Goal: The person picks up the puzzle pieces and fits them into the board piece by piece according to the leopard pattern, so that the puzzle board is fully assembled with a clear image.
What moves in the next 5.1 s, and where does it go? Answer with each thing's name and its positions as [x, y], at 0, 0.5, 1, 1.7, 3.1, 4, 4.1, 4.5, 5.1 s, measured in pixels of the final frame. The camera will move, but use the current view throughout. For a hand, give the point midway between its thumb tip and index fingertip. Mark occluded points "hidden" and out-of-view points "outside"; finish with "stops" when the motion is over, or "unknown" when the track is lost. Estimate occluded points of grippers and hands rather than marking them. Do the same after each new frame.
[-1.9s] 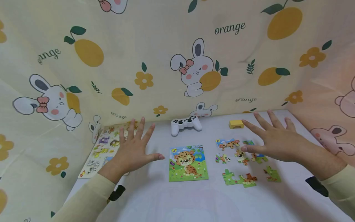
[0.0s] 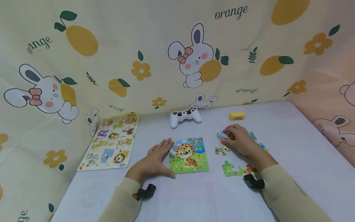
puzzle piece with sun and blue sky: [221, 136] [222, 135] [220, 135] [201, 134] [175, 144] stops
right hand: [225, 136] [225, 135] [224, 135] [204, 134] [178, 156] [203, 136] [211, 131] [242, 115] [241, 127]

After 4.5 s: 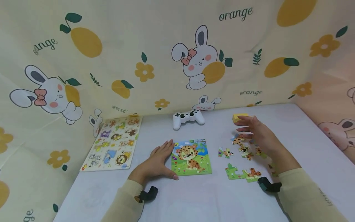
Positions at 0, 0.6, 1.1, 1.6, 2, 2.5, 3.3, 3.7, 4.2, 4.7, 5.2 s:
puzzle piece with leopard's forehead: [238, 141] [238, 141] [238, 140] [239, 139] [239, 139] [238, 138] [210, 141] [193, 146] [189, 147] stops
right hand: [246, 117] [245, 129] [240, 138] [240, 138] [239, 137] [241, 134] [218, 137] [203, 142] [197, 144] [191, 153] [188, 156]

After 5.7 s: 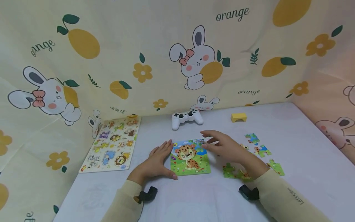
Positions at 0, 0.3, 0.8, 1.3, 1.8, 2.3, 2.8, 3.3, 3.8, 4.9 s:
blue and green corner puzzle piece: [252, 138] [252, 138] [252, 138] [252, 138] [250, 137] [249, 138] [249, 134] [240, 130] [219, 139] [200, 142]
right hand: [204, 138] [226, 129] [264, 118] [258, 133] [257, 138] [256, 138] [255, 135] [246, 133] [224, 138] [205, 139]

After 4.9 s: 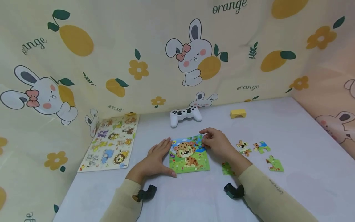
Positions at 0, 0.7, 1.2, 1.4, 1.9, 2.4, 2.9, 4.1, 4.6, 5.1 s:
puzzle piece with leopard's cheek and grass: [223, 149] [223, 149] [223, 149] [223, 149] [223, 149] [223, 149] [222, 149] [206, 148] [191, 154] [179, 152]
right hand: [204, 136] [203, 137] [199, 152] [199, 152] [203, 141] [236, 124] [228, 144] [214, 146] [197, 154] [186, 152]

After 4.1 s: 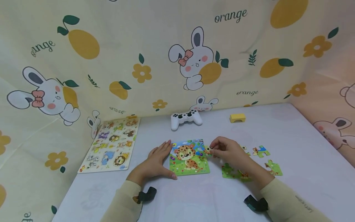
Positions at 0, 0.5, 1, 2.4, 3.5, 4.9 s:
puzzle piece with leopard's cheek and grass: [206, 151] [191, 157] [180, 154] [176, 157] stops
right hand: [214, 149] [197, 156] [186, 154] [182, 165] [233, 134] [242, 152]

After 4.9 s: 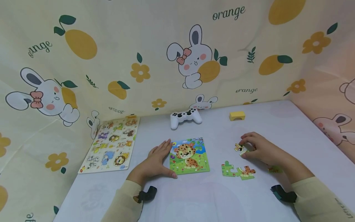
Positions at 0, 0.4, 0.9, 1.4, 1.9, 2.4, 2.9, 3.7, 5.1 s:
puzzle piece with leopard's face: [241, 149] [241, 149] [240, 148] [239, 147] [233, 143] [205, 153] [188, 153] stops
right hand: [242, 150] [241, 149] [241, 149] [242, 146] [235, 142] [210, 150] [194, 151] [189, 165] [209, 141]

